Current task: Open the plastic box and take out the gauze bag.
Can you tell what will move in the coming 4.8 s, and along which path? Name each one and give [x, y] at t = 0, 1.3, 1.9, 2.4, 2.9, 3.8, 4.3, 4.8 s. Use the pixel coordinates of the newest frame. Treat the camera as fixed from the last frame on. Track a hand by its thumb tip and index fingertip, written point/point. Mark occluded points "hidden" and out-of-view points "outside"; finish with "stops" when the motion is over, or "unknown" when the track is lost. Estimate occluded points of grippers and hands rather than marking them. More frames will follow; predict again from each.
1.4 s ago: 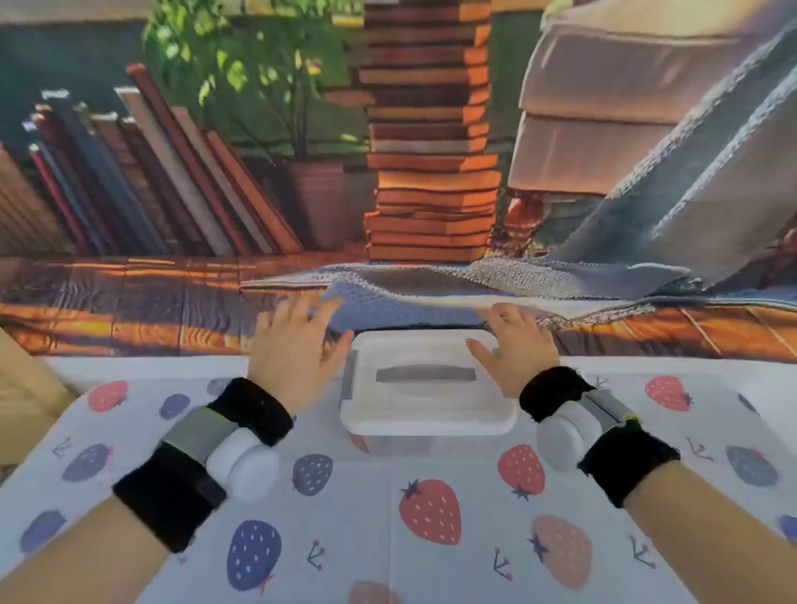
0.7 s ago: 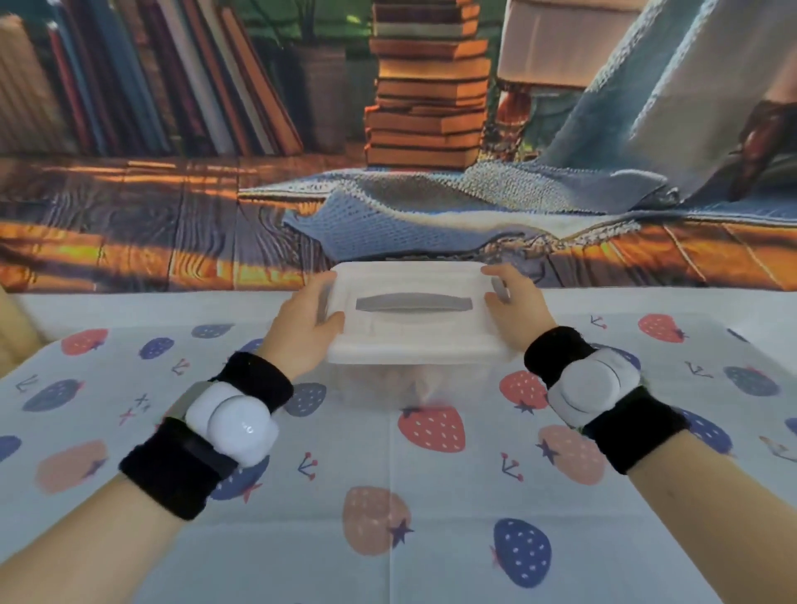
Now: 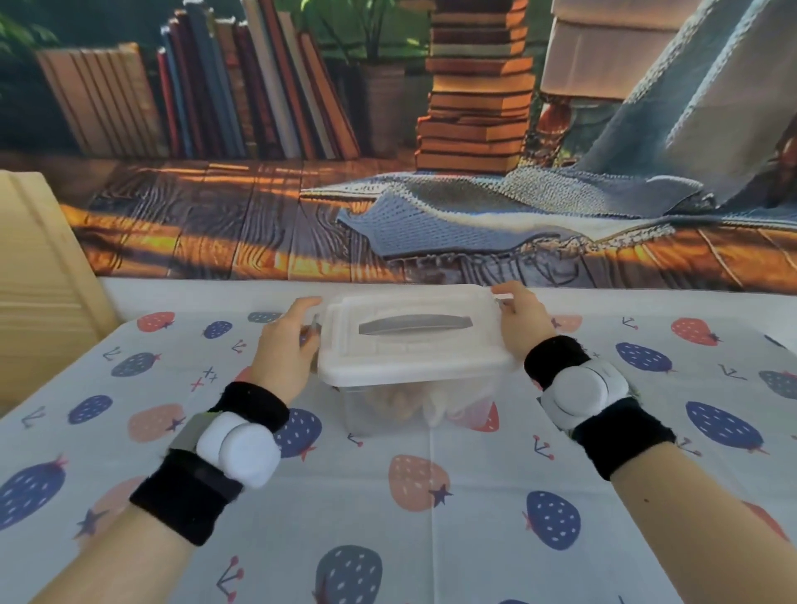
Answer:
white box lid with gray handle: [415, 333] [419, 332] [420, 332] [422, 306] [556, 265] [608, 368] stops
clear plastic box: [416, 390] [416, 371] stops
clear zip bag of wooden beads: [401, 399] [401, 399] [401, 399] [401, 399] [401, 399] [401, 399] [407, 375] [404, 377]
left hand: [318, 328]/[324, 299] [355, 361]/[345, 316] [354, 353]/[326, 310] [364, 354]/[336, 294] [419, 344]/[416, 310] [413, 332]/[416, 319] [393, 343]/[393, 348] [406, 359]/[400, 352]
right hand: [509, 308]/[493, 293] [480, 347]/[488, 318] [471, 371]/[486, 320] [485, 322]/[496, 285] [638, 295]/[639, 289] [495, 306]/[481, 298] [427, 335]/[429, 340] [420, 323]/[422, 335]

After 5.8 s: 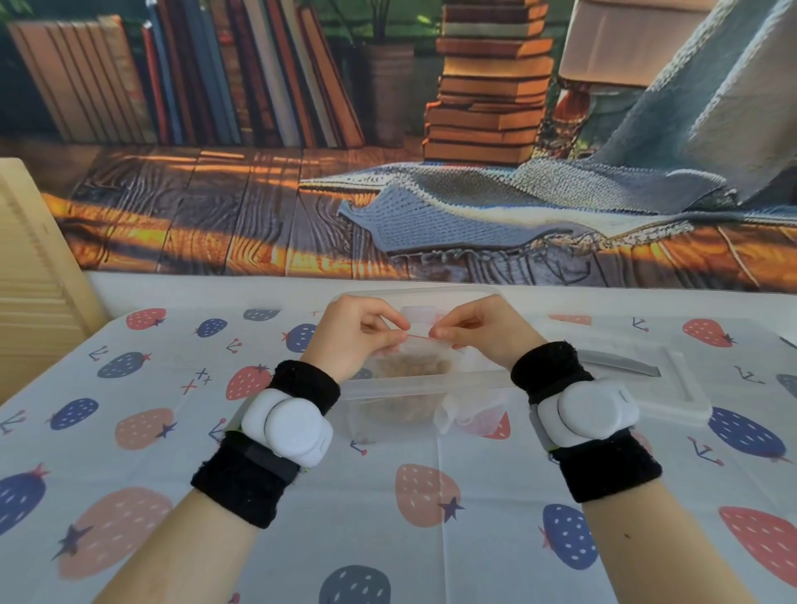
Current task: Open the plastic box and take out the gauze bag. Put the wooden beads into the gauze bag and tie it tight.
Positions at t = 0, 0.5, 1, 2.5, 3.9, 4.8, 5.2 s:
white gauze drawstring bag: [445, 413] [445, 413] [445, 413] [445, 413] [440, 288] [329, 411] [358, 459]
left hand: [405, 336]/[405, 331] [410, 355]/[404, 348] [408, 345]/[402, 349] [363, 356]/[358, 356] [375, 358]/[385, 341] [297, 373]/[301, 373] [340, 427]/[344, 418]
right hand: [433, 332]/[429, 332] [435, 338]/[437, 348] [434, 337]/[432, 348] [417, 288]/[415, 294] [460, 281]/[457, 268] [391, 362]/[372, 368] [399, 356]/[392, 373]

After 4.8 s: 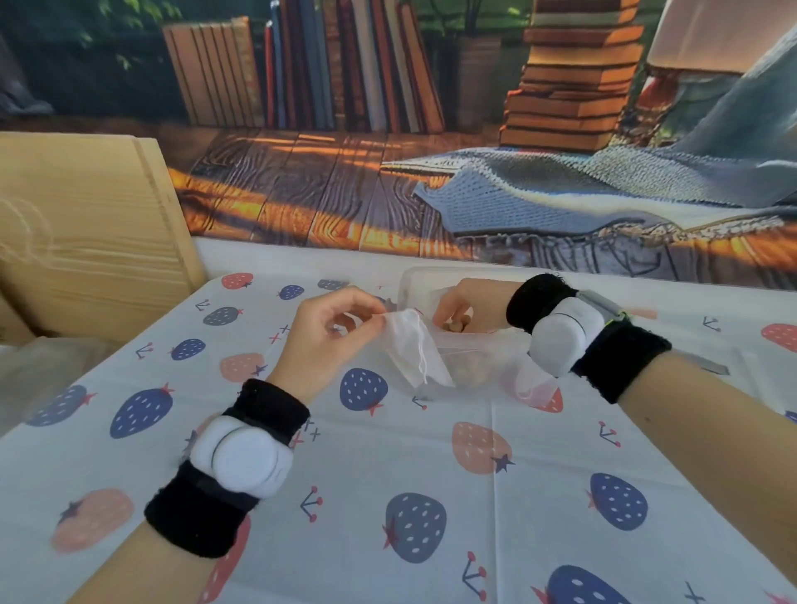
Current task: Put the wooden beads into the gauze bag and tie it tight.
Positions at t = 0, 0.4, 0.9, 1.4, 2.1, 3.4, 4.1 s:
white gauze drawstring bag: [415, 349] [428, 399] [443, 382] [447, 350] [465, 373] [471, 393] [481, 396]
handful of wooden beads: hidden [463, 324] [459, 325] [468, 314] [480, 298] [546, 411] [551, 402]
left hand: [385, 321]/[389, 319] [411, 375]/[417, 366] [422, 364]/[429, 359] [423, 335]/[431, 327] [442, 359]/[447, 348] [448, 369]/[452, 355] [470, 378]/[463, 376]
right hand: [456, 328]/[438, 333] [461, 326]/[455, 339] [455, 325]/[459, 330] [458, 303]/[464, 311] [448, 273]/[473, 298] [522, 380]/[508, 392] [523, 380]/[526, 380]

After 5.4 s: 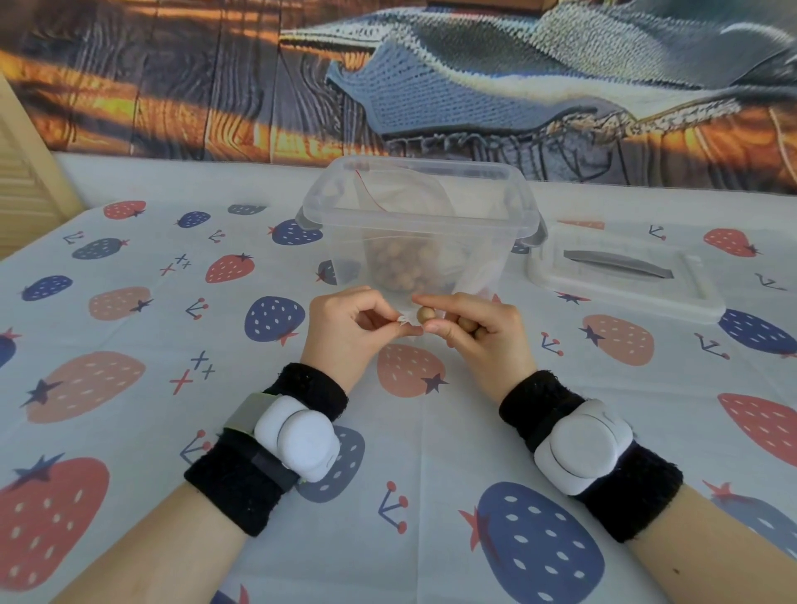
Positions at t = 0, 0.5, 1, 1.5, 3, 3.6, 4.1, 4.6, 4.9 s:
white gauze drawstring bag: [408, 324] [424, 316] [423, 313] [428, 315] [418, 316] [423, 318] stops
handful of wooden beads: [448, 320] [481, 316] [502, 318] hidden [482, 316] [477, 323] [475, 321] [473, 318] hidden
left hand: [419, 326]/[398, 324] [406, 314]/[409, 300] [407, 311]/[403, 292] [411, 312]/[417, 295] [405, 305]/[402, 300] stops
right hand: [424, 312]/[419, 284] [446, 291]/[438, 289] [499, 303]/[484, 294] [464, 280]/[459, 287] [439, 302]/[441, 308] [464, 315]/[466, 309] [485, 272]/[480, 295] [427, 307]/[423, 280] [477, 303]/[462, 294]

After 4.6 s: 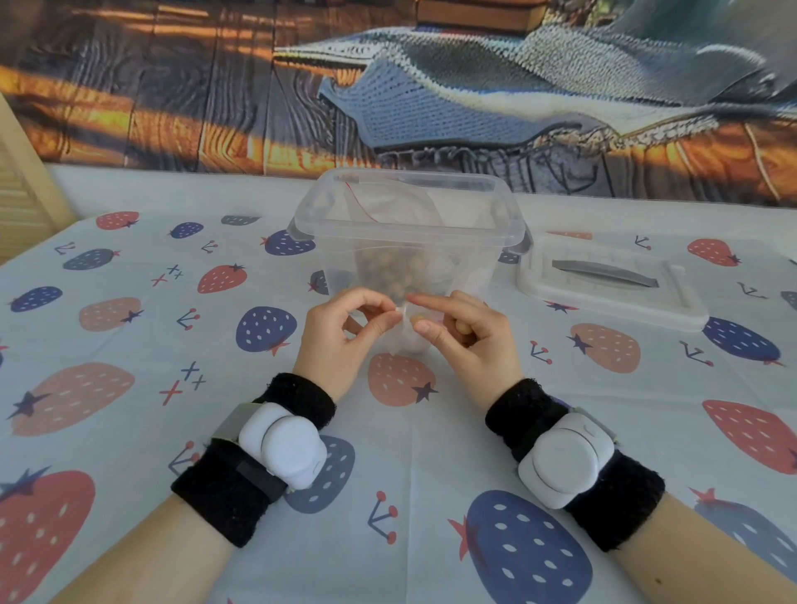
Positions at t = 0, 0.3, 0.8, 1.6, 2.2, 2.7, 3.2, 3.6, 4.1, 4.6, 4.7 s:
handful of wooden beads: [462, 328] hidden hidden [470, 328] [520, 318] [491, 321] [453, 324] [443, 323] [430, 321] [418, 319] [417, 317]
right hand: [417, 316]/[412, 290] [466, 312]/[451, 303] [481, 286]/[464, 310] [415, 315]/[417, 293] [511, 307]/[509, 295] [488, 288]/[491, 313] [416, 320]/[434, 312] [439, 307]/[420, 295] [475, 292]/[464, 291] [408, 323]/[413, 310] [410, 319]/[410, 303]

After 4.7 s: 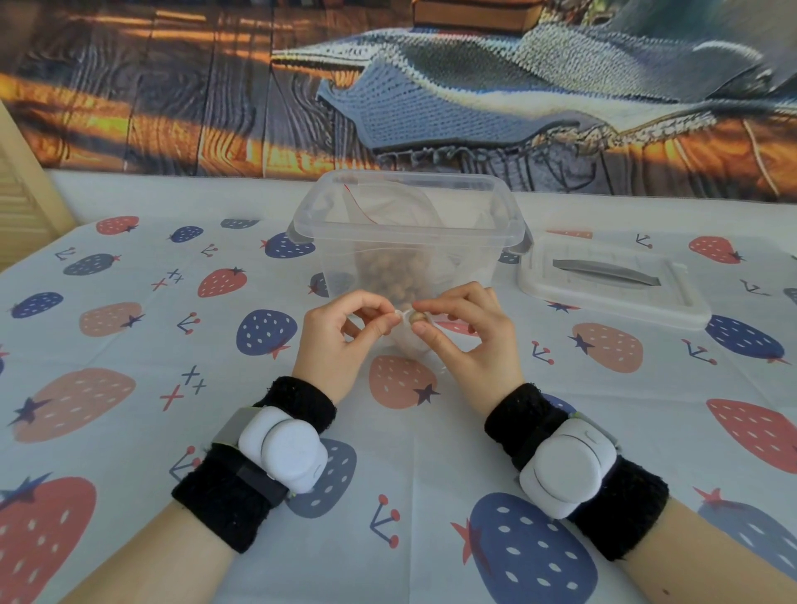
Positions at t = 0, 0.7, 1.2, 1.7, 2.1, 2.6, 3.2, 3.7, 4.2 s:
clear zip bag of wooden beads: [392, 247] [392, 247] [392, 247] [392, 247] [392, 247] [392, 247] [362, 279] [364, 279] [369, 277]
white gauze drawstring bag: [408, 336] [410, 337] [414, 335] [386, 313] [355, 337] [346, 338] [319, 354] [314, 356] [312, 349]
left hand: [396, 316]/[397, 317] [393, 313]/[393, 314] [400, 330]/[404, 324] [374, 279]/[376, 284] [356, 297]/[352, 302] [337, 302]/[336, 305] [301, 323]/[302, 326] [297, 318]/[304, 318] [302, 315]/[309, 312]
right hand: [410, 320]/[410, 304] [415, 328]/[421, 322] [416, 330]/[424, 317] [445, 257]/[447, 233] [441, 299]/[441, 282] [458, 271]/[427, 290] [435, 308]/[385, 312] [418, 311]/[404, 307] [415, 305]/[427, 323]

